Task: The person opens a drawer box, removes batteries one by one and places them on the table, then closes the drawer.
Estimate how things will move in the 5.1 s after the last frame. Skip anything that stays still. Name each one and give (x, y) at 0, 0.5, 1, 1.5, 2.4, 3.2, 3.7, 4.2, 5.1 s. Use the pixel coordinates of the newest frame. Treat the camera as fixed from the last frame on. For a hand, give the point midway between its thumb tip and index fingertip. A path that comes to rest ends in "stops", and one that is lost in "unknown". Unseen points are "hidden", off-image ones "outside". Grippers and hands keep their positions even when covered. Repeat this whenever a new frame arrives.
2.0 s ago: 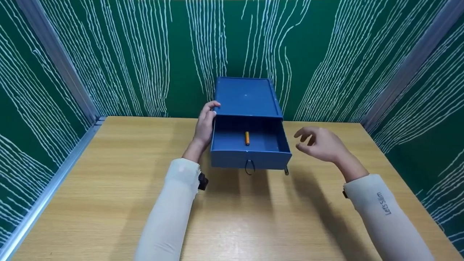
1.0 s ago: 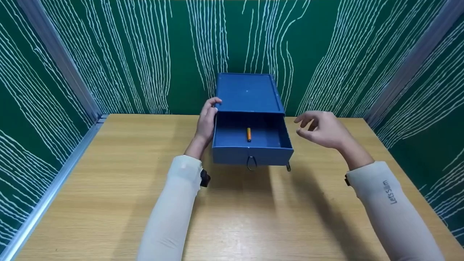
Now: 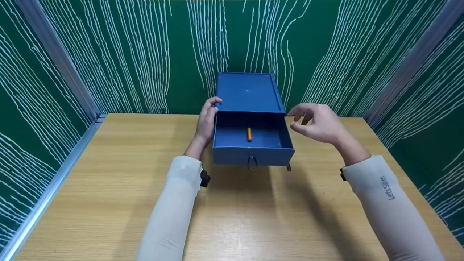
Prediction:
right hand: (298, 119) (289, 114) (275, 114) (267, 118) (258, 131) (257, 133) (258, 135) (258, 135) (257, 131)

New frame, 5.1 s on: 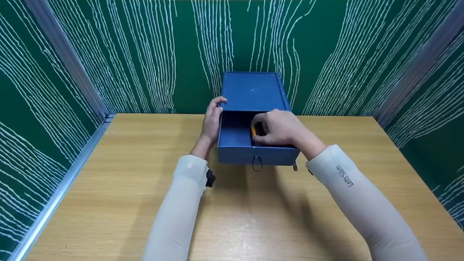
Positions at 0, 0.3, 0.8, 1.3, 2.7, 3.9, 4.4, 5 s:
orange battery: (253, 132) (253, 130) (258, 126) (262, 123) (274, 118) (288, 118) (295, 118) (298, 121)
right hand: (262, 130) (262, 130) (266, 126) (271, 123) (282, 118) (296, 118) (303, 118) (306, 122)

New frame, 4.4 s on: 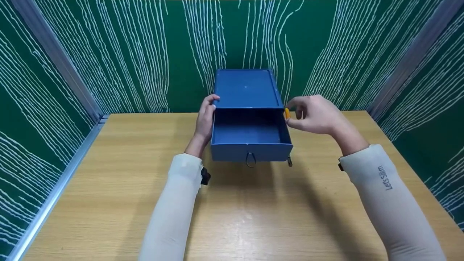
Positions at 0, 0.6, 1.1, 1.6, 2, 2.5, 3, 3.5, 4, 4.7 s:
orange battery: (287, 114) (291, 117) (291, 120) (291, 125) (291, 131) hidden hidden hidden hidden hidden
right hand: (295, 113) (299, 117) (299, 120) (299, 125) (299, 131) (298, 139) (296, 145) (295, 149) (296, 155) (292, 157)

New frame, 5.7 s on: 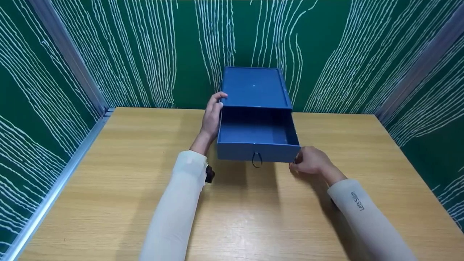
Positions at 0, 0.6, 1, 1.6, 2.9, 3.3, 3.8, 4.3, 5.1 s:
right hand: (299, 162) (302, 161) (306, 154) (312, 150) (318, 156) (315, 162) (306, 168) (297, 171) (276, 168)

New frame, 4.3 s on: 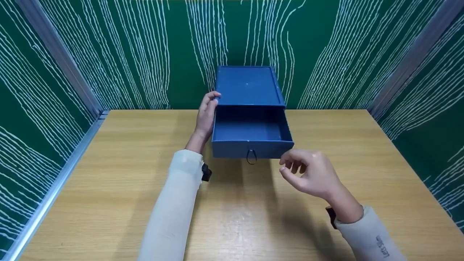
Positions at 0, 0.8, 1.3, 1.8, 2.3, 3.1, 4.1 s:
blue drawer with black loop handle: (252, 141) (252, 141) (252, 141) (252, 140) (251, 135) (250, 127) (249, 118)
right hand: (291, 166) (270, 163) (265, 163) (263, 160) (262, 153) (261, 143) (260, 129)

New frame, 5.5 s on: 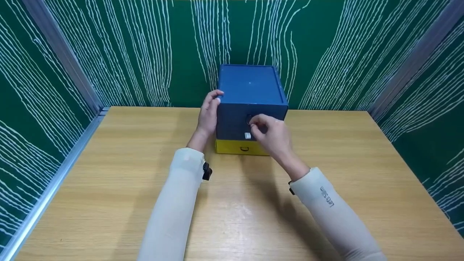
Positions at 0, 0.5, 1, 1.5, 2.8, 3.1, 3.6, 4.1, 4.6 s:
right hand: (261, 123) (258, 137) (258, 139) (259, 139) (257, 137) (257, 138) (258, 140) (259, 143) (260, 148)

